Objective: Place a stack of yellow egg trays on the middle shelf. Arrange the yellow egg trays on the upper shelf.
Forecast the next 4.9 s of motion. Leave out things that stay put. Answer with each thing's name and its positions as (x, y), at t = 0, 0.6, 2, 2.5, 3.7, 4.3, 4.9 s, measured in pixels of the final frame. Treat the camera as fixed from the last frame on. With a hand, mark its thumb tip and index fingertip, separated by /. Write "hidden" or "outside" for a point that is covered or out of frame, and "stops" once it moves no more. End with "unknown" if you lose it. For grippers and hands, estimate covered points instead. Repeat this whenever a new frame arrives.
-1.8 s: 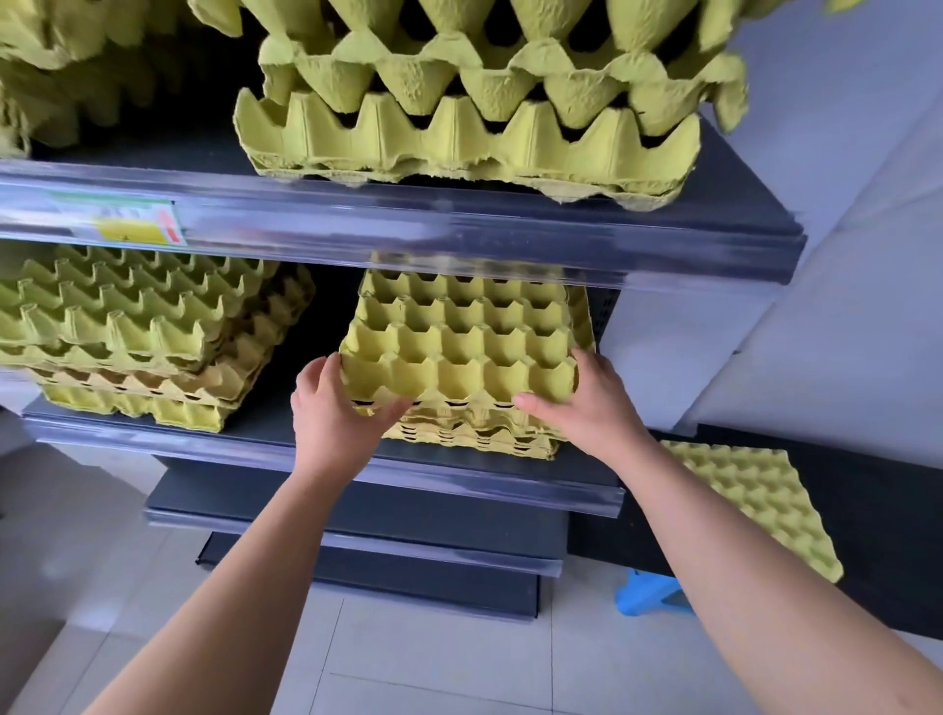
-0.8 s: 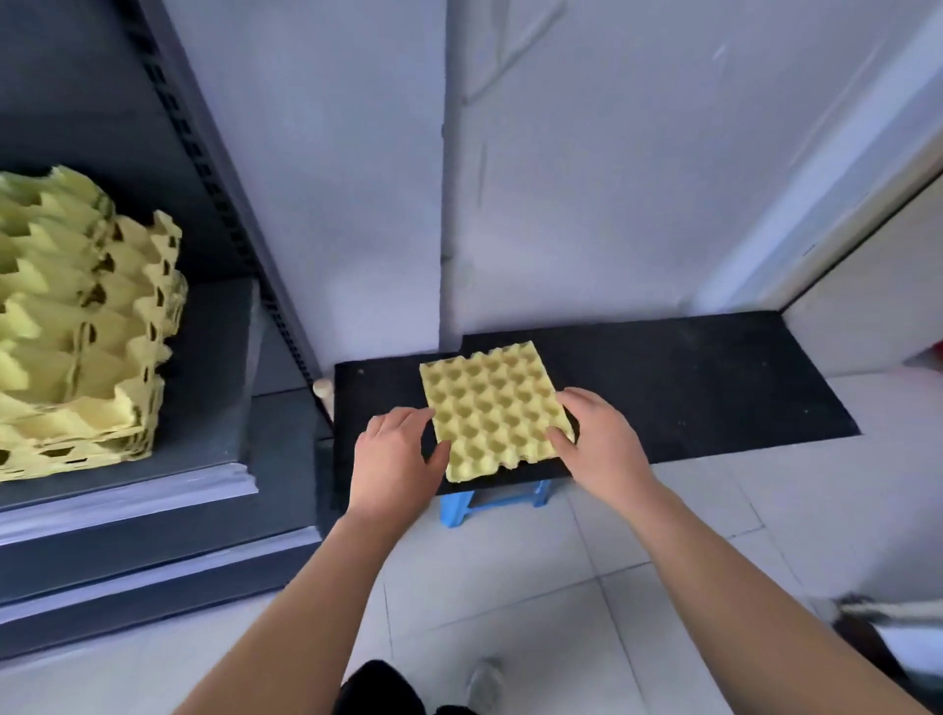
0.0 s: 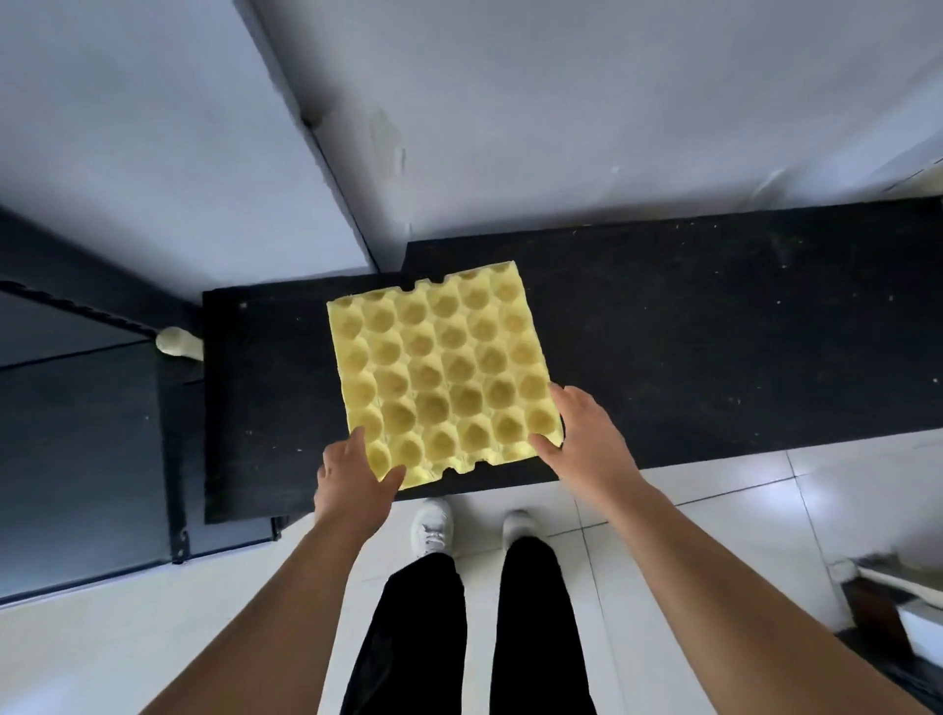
stack of pale yellow egg trays: (442, 372) (442, 371) outside hidden outside outside outside
left hand: (400, 465)/(363, 426) (422, 443)/(344, 410) unknown
right hand: (532, 429)/(549, 376) (505, 422)/(537, 362) unknown

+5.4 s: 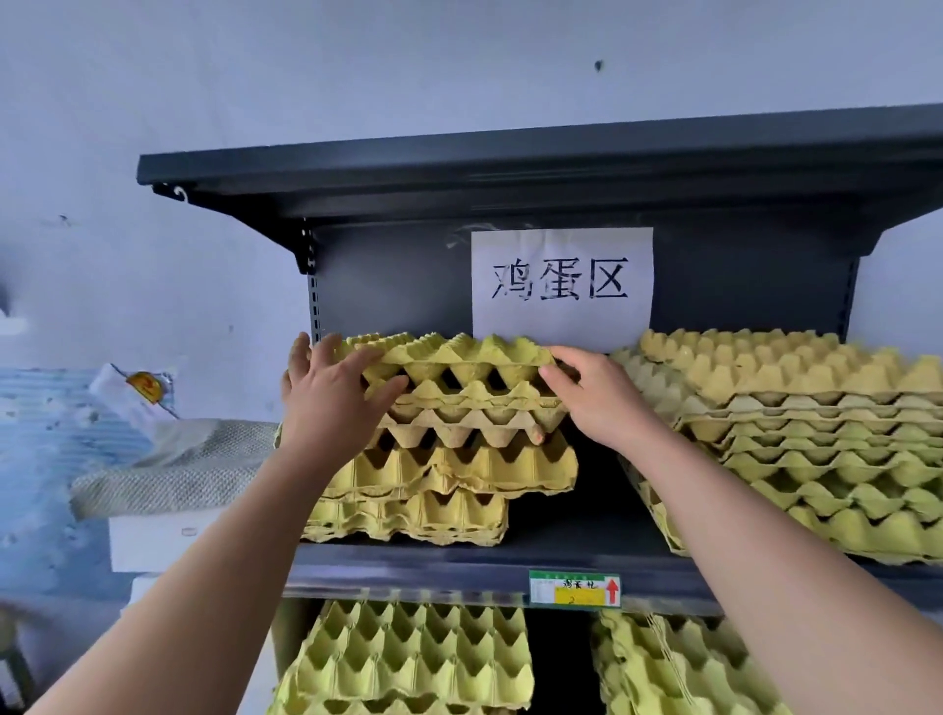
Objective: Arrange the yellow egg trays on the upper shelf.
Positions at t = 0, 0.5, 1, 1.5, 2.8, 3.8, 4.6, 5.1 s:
stack of yellow-green egg trays: (442, 380) (445, 372) (460, 392) (474, 404) (441, 403) (461, 372) (426, 409) (421, 385)
left hand: (405, 377)/(378, 342) (403, 361)/(401, 350) (426, 404)/(421, 394) (448, 450)/(428, 420) (396, 449)/(376, 413) (397, 419)/(373, 388) (473, 486)/(463, 413) (410, 434)/(402, 399)
right hand: (541, 365)/(542, 342) (570, 357)/(559, 343) (585, 395)/(572, 397) (556, 447)/(573, 416) (506, 455)/(521, 406) (544, 419)/(570, 329) (497, 503)/(491, 403) (496, 430)/(493, 346)

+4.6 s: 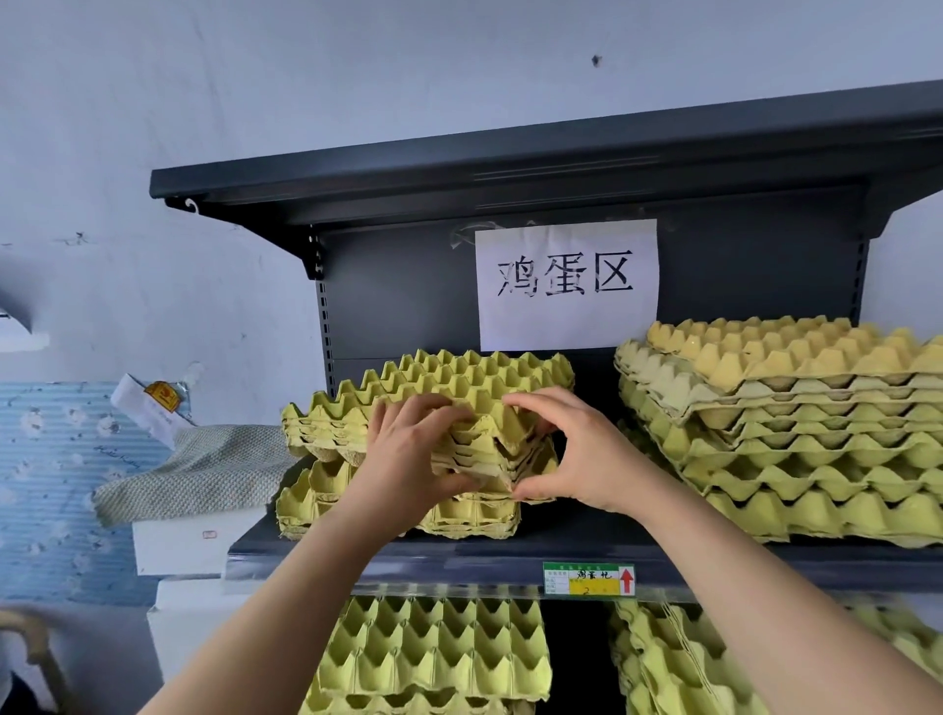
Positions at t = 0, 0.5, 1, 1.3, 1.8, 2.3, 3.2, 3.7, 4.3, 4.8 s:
stack of yellow-green egg trays: (435, 405) (429, 382) (437, 363) (457, 379) (430, 416) (441, 431) (415, 391) (412, 429) (420, 434) (423, 445)
left hand: (483, 478)/(471, 408) (420, 428)/(410, 395) (356, 426)/(351, 368) (381, 448)/(362, 359) (342, 486)/(336, 429) (363, 494)/(334, 419) (338, 473)/(301, 391) (335, 508)/(287, 409) (348, 396)/(340, 379) (377, 396)/(365, 391)
right hand: (508, 494)/(499, 396) (504, 423)/(498, 340) (471, 391)/(459, 316) (454, 412)/(463, 340) (472, 457)/(484, 394) (490, 477)/(514, 395) (485, 449)/(511, 400) (460, 483)/(488, 422) (463, 390)/(485, 368) (482, 378)/(493, 392)

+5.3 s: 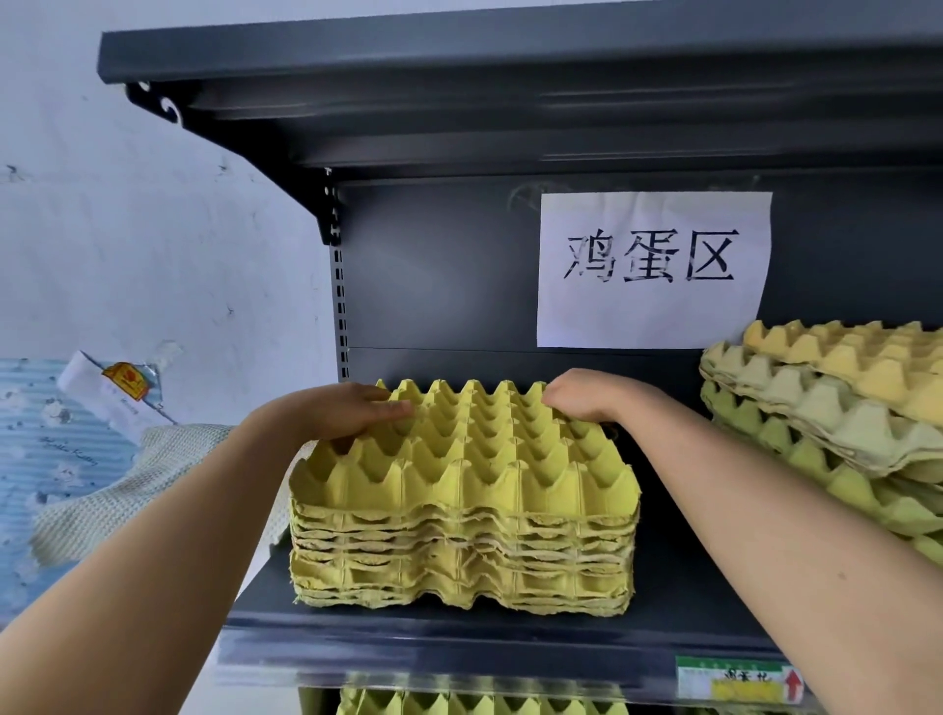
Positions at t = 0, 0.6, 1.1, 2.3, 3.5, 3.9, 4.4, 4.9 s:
stack of yellow-green egg trays: (466, 460) (465, 459) (498, 457) stops
orange-yellow egg tray: (862, 361) (862, 361) (862, 361) outside (904, 372) (908, 373) (938, 334) outside
left hand: (419, 402)/(401, 413) (390, 544)/(346, 431) (437, 487)/(388, 415) outside outside/(885, 414) outside/(900, 422) outside outside/(941, 316)
right hand: (555, 401)/(564, 405) (547, 527)/(553, 450) (638, 487)/(633, 432) outside outside outside outside outside

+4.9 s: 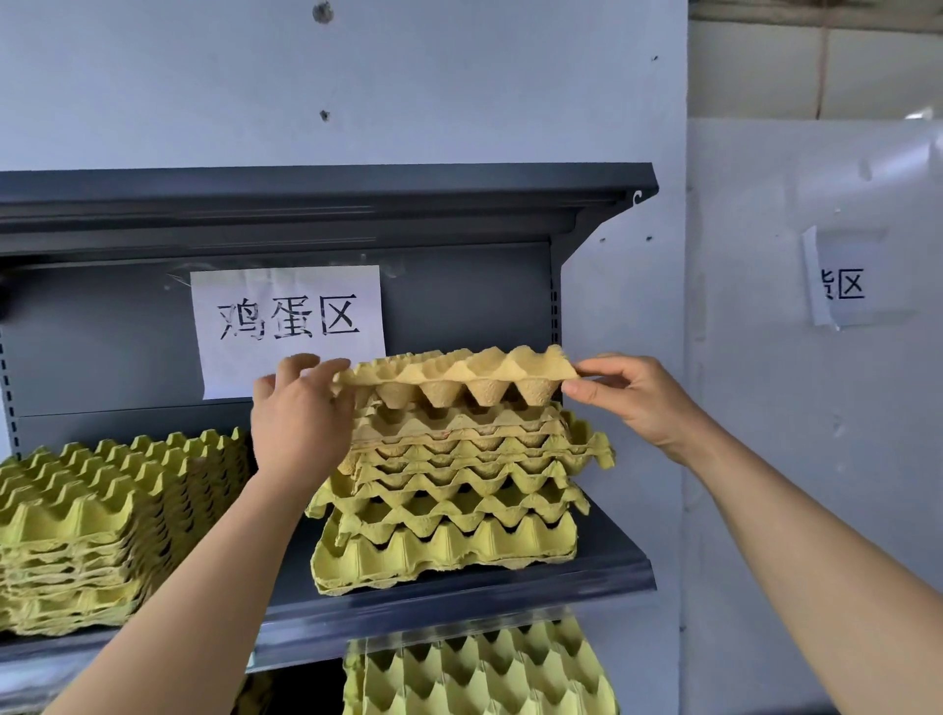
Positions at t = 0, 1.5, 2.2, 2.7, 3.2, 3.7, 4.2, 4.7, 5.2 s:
orange-yellow egg tray: (454, 373) (423, 385) (425, 397) (417, 391) (426, 384) (440, 407) (444, 375) (404, 378) (346, 399)
left hand: (354, 383)/(344, 356) (331, 411)/(329, 377) (353, 449)/(344, 412) (335, 435)/(326, 398) (344, 426)/(336, 393) (360, 464)/(348, 429) (361, 421)/(354, 379) (313, 394)/(316, 375) (402, 451)/(382, 394)
right hand: (565, 388)/(555, 367) (482, 382)/(479, 365) (506, 424)/(506, 390) (494, 409)/(492, 375) (502, 400)/(500, 366) (516, 433)/(511, 397) (521, 383)/(533, 310) (500, 391)/(493, 378) (479, 399)/(450, 365)

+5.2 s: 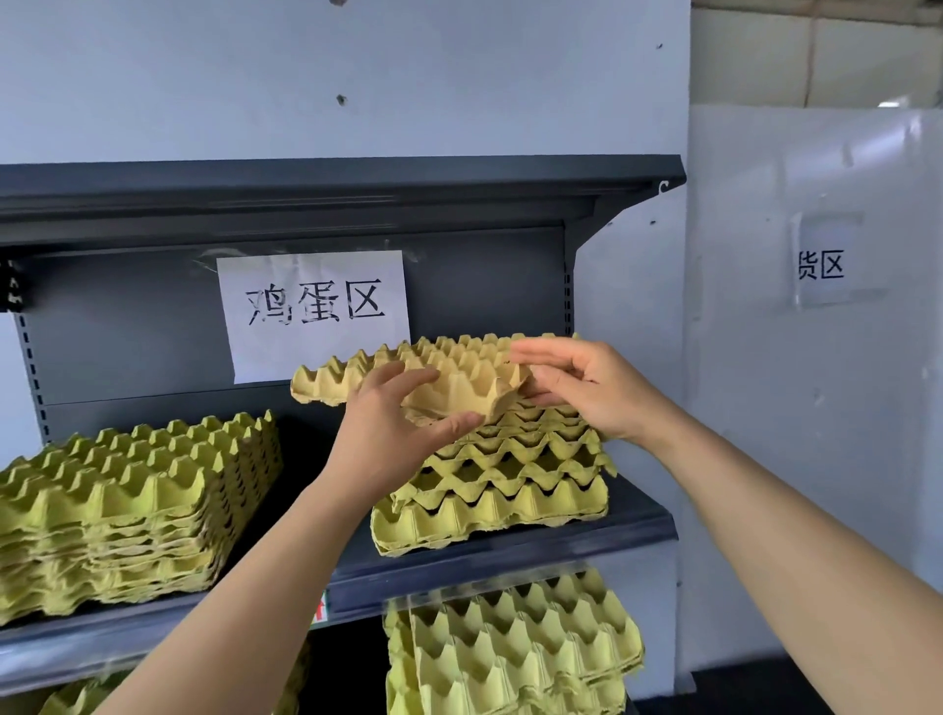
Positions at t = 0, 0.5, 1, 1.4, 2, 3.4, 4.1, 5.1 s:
orange-yellow egg tray: (435, 373) (455, 355) (490, 349) (476, 356) (471, 377) (514, 372) (502, 325) (485, 374)
stack of beige and green egg trays: (516, 423) (516, 423) (516, 423) (516, 423) (516, 423) (529, 415) (522, 373) (494, 419)
left hand: (479, 418)/(442, 370) (493, 395)/(458, 364) (400, 374)/(417, 358) (366, 392)/(384, 385) (382, 404)/(376, 396) (449, 398)/(416, 386) (428, 354)/(393, 340) (399, 402)/(384, 390)
right hand: (535, 373)/(508, 343) (565, 349)/(539, 346) (542, 355)/(530, 336) (507, 370)/(497, 352) (536, 384)/(541, 362) (598, 377)/(597, 369) (594, 337)/(583, 329) (568, 377)/(566, 373)

